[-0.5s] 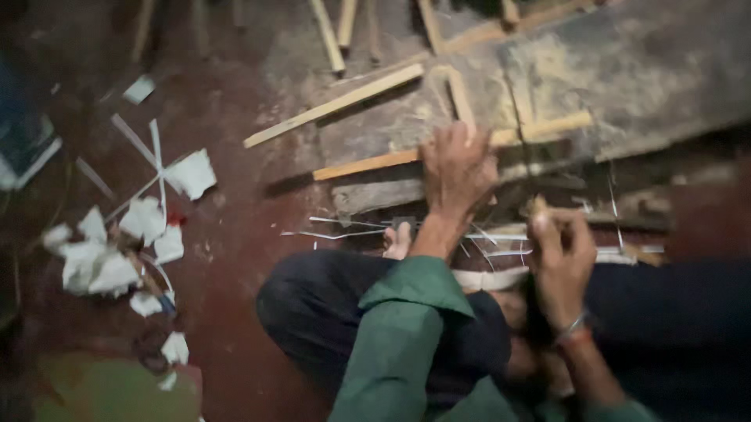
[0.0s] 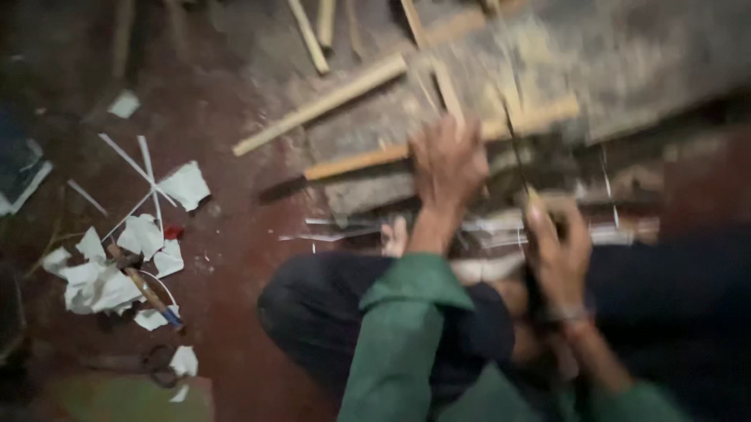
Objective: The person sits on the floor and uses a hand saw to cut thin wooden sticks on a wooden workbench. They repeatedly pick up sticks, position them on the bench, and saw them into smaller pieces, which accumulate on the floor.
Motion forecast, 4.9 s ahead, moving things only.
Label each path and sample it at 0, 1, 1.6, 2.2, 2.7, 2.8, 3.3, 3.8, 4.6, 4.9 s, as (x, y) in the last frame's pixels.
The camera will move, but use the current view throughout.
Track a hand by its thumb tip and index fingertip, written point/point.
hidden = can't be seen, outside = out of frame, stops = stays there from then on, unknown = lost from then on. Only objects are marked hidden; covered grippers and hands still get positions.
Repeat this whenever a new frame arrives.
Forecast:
hand saw with wooden handle: (522, 168) (492, 114) (488, 97) (490, 102) (501, 122) (509, 138) (496, 124) (505, 128) (516, 163) (509, 159)
orange-tinted wooden stick: (408, 150) (396, 162) (390, 145) (386, 135) (404, 164) (396, 139) (392, 154) (401, 151) (404, 135) (399, 142)
left hand: (473, 122)/(473, 103) (476, 157)/(472, 138) (473, 151)/(470, 130) (476, 147)/(470, 126) (479, 154)/(476, 138) (473, 134)/(473, 113) (473, 165)/(469, 142) (470, 142)/(468, 122) (470, 107)/(466, 79) (456, 112)/(455, 84)
right hand: (525, 184)/(523, 184) (514, 162)/(516, 159) (517, 152)/(528, 145) (524, 172)/(528, 159) (518, 163)/(519, 162) (524, 172)/(528, 158) (516, 178)/(527, 167) (515, 161)/(515, 159) (523, 158)/(524, 154) (513, 158)/(516, 143)

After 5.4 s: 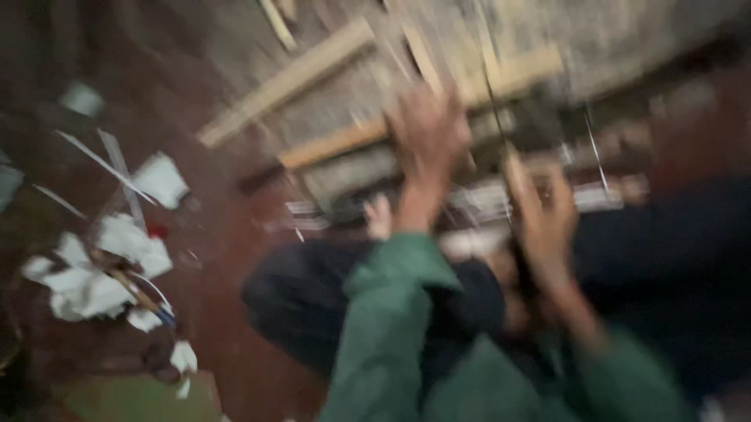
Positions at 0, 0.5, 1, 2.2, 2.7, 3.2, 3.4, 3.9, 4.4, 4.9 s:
hand saw with wooden handle: (501, 127) (475, 86) (499, 140) (546, 35) (593, 34) (576, 90) (569, 113) (552, 167) outside (661, 73)
orange-tinted wooden stick: (385, 128) (370, 121) (375, 118) (375, 122) (367, 150) (346, 130) (331, 88) (449, 150) (394, 6) outside
pale wooden stick: (287, 82) (287, 82) (287, 82) (287, 82) (287, 82) (287, 82) (287, 82) (287, 82) (294, 102) (302, 81)
short wooden offcut: hidden hidden (531, 52) (531, 52) (568, 56) (577, 127) stops
left hand: (463, 102)/(455, 83) (461, 130)/(455, 106) (470, 103)/(461, 88) (463, 98)/(446, 82) (429, 123)/(418, 107) (401, 92)/(388, 76) (367, 45)/(364, 26) (396, 101)/(408, 86) (308, 89)/(299, 71) (342, 112)/(292, 89)
right hand: (513, 159)/(510, 152) (503, 144)/(503, 147) (536, 191)/(534, 186) (556, 84)/(589, 51) (577, 70)/(606, 39) (637, 98)/(672, 56) (640, 109)/(667, 69) (529, 218)/(522, 203) outside (657, 111)/(650, 94)

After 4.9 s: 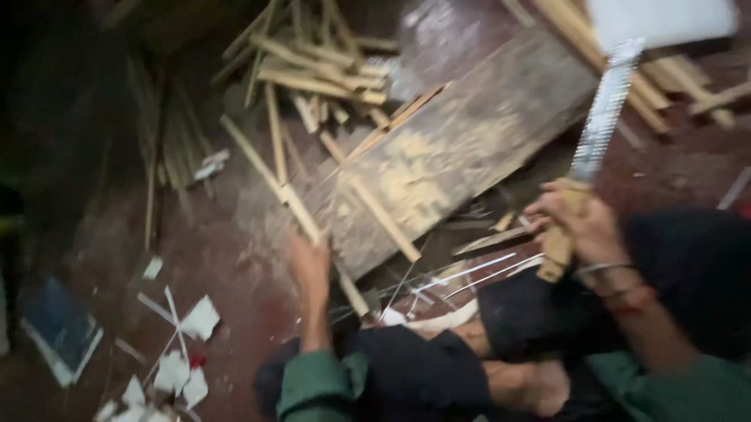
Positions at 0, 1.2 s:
hand saw with wooden handle: (584, 170) (477, 155)
pale wooden stick: (298, 213) (303, 197)
left hand: (327, 231)/(292, 220) (248, 284)/(238, 283)
right hand: (549, 201)/(546, 189) (661, 131)/(680, 114)

